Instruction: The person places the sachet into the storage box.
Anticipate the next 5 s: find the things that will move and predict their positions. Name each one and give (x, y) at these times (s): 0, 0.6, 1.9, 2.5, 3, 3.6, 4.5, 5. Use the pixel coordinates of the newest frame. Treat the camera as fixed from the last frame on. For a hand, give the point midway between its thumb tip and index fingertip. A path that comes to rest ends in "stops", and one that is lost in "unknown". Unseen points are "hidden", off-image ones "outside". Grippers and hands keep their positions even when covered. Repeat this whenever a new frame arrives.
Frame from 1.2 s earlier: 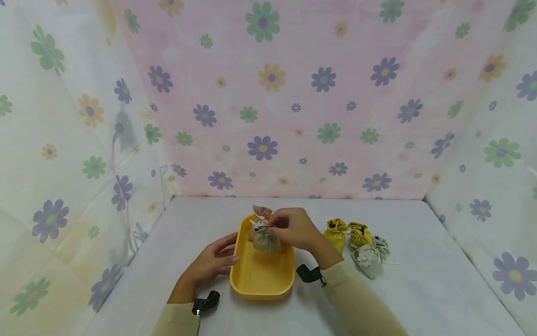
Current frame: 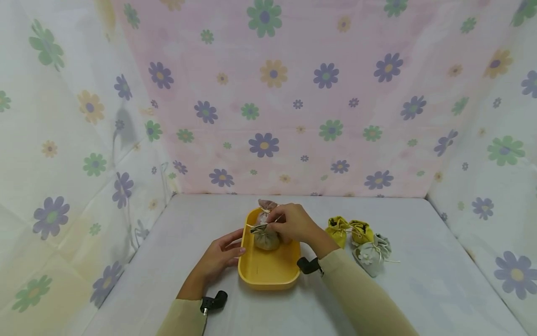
right hand: (262, 226) (272, 225) (328, 222) (358, 220) (367, 227) (373, 239) (369, 236) (365, 232)

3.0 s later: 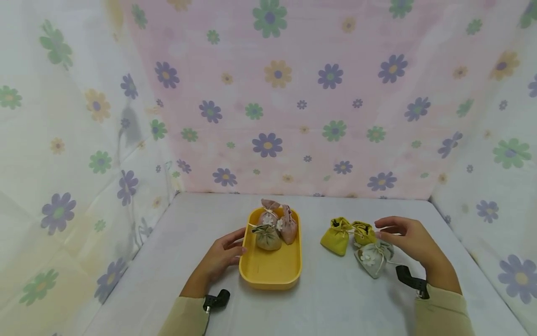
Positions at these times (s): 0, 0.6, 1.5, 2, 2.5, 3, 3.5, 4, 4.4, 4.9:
pale grey-green sachet: (373, 258) (372, 257) (370, 257) (365, 252) (358, 248) (350, 245) (340, 239) (329, 236) (318, 234) (306, 232)
right hand: (370, 228) (376, 240) (371, 237) (368, 233) (361, 229) (351, 225) (341, 219) (328, 216) (316, 215) (304, 214)

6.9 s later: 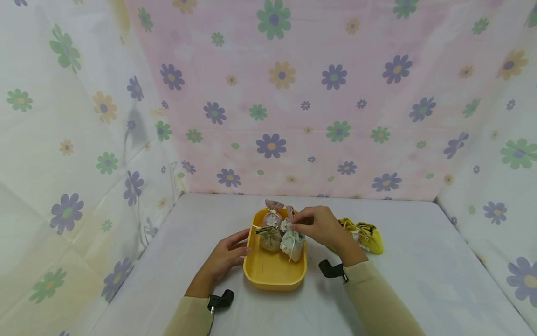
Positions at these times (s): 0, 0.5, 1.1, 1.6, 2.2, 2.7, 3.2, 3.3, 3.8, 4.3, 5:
yellow drawstring sachet: (346, 225) (346, 225) (346, 225) (346, 225) (346, 225) (346, 225) (346, 225) (339, 239) stops
right hand: (286, 226) (286, 228) (290, 229) (305, 227) (327, 221) (340, 216) (338, 222) stops

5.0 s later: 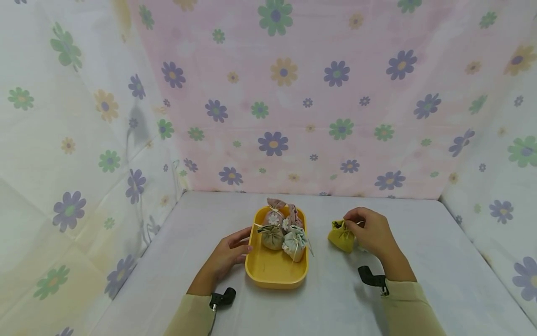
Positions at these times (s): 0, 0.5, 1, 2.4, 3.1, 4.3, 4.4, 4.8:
yellow drawstring sachet: (341, 237) (339, 235) (334, 234) (318, 246) (297, 254) (275, 256) (273, 258) (267, 261)
right hand: (340, 221) (337, 218) (332, 218) (314, 228) (294, 237) (267, 242) (265, 243) (260, 247)

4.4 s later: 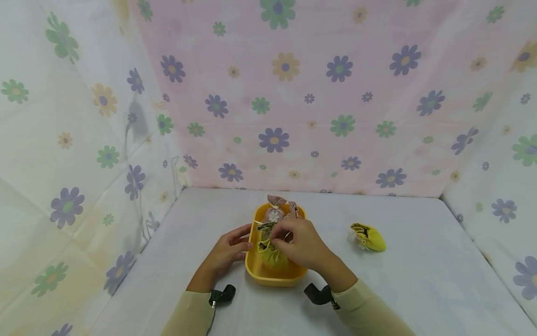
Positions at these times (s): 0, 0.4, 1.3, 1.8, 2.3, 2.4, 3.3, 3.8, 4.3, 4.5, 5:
yellow drawstring sachet: (274, 256) (267, 258) (261, 264) stops
right hand: (265, 241) (261, 245) (255, 252) (254, 253) (258, 248) (262, 245) (302, 230) (334, 217) (350, 224) (351, 228) (356, 232)

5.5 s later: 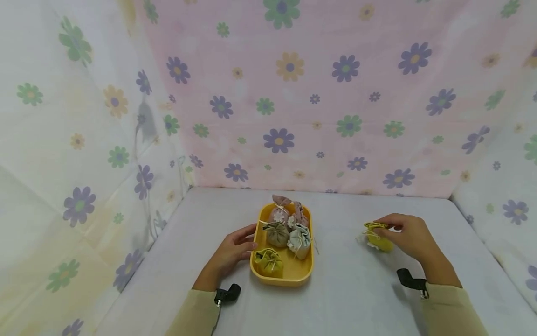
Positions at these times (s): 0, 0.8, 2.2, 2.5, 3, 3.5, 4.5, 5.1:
yellow drawstring sachet: (378, 237) (373, 238) (350, 243) (346, 243) (334, 243) (317, 244) (297, 255) (296, 258)
right hand: (369, 227) (369, 224) (347, 229) (342, 229) (328, 228) (309, 228) (288, 238) (289, 245)

